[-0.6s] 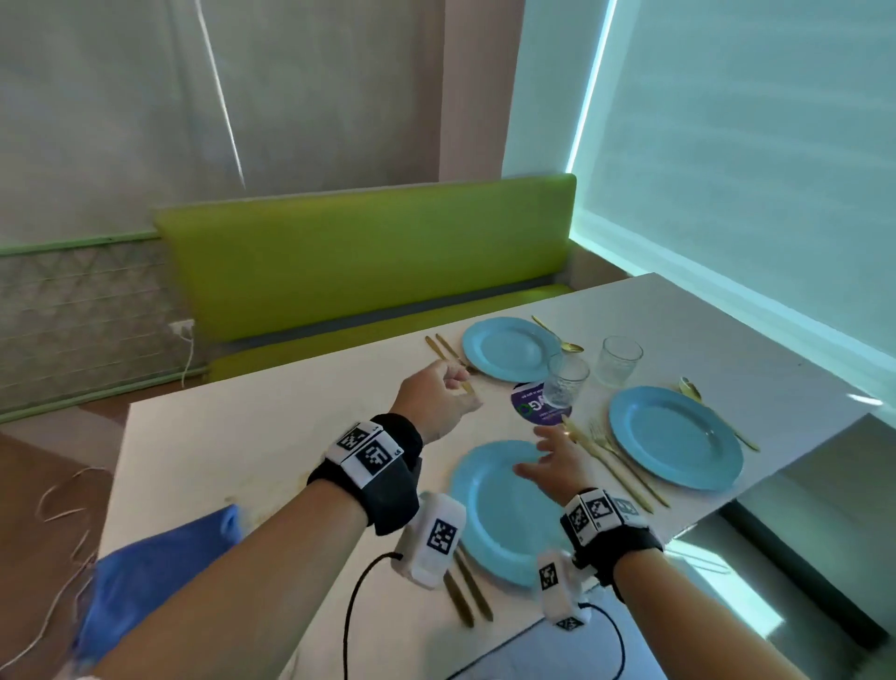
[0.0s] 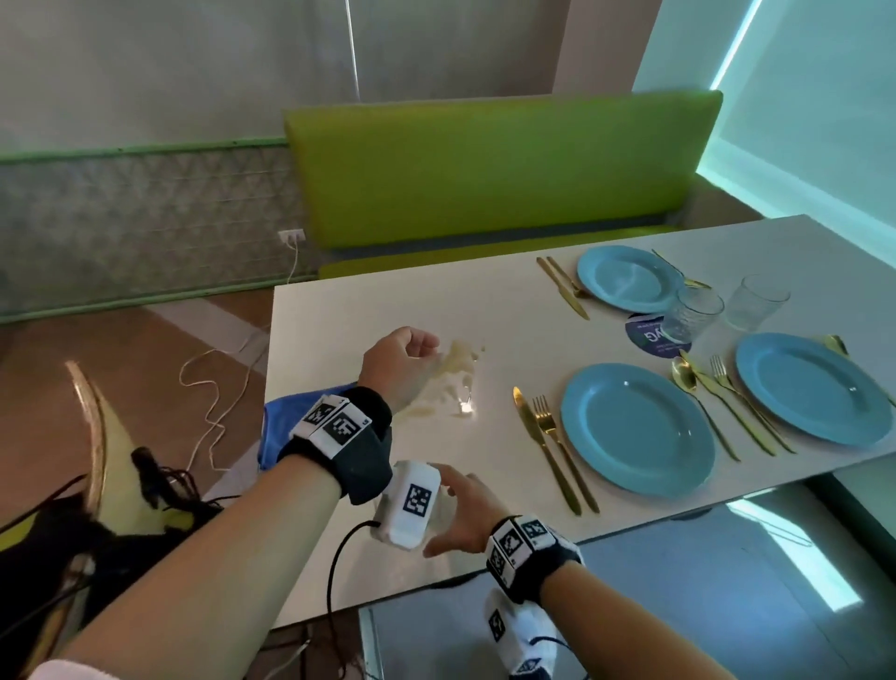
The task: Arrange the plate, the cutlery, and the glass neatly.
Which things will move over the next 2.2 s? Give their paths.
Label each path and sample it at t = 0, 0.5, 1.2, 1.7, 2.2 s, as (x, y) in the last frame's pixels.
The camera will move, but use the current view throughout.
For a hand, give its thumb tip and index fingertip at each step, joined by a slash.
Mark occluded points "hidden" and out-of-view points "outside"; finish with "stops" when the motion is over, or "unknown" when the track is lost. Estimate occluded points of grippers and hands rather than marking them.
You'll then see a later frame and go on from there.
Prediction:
clear drinking glass: (435, 509) (424, 477) (605, 331) (591, 330) (592, 334)
left hand: (441, 350)/(438, 342) (413, 363)/(413, 355) (526, 308)/(522, 305) stops
right hand: (424, 549)/(426, 465) (411, 517)/(428, 457) (588, 348)/(614, 327) (578, 348)/(600, 327) (577, 352)/(603, 331)

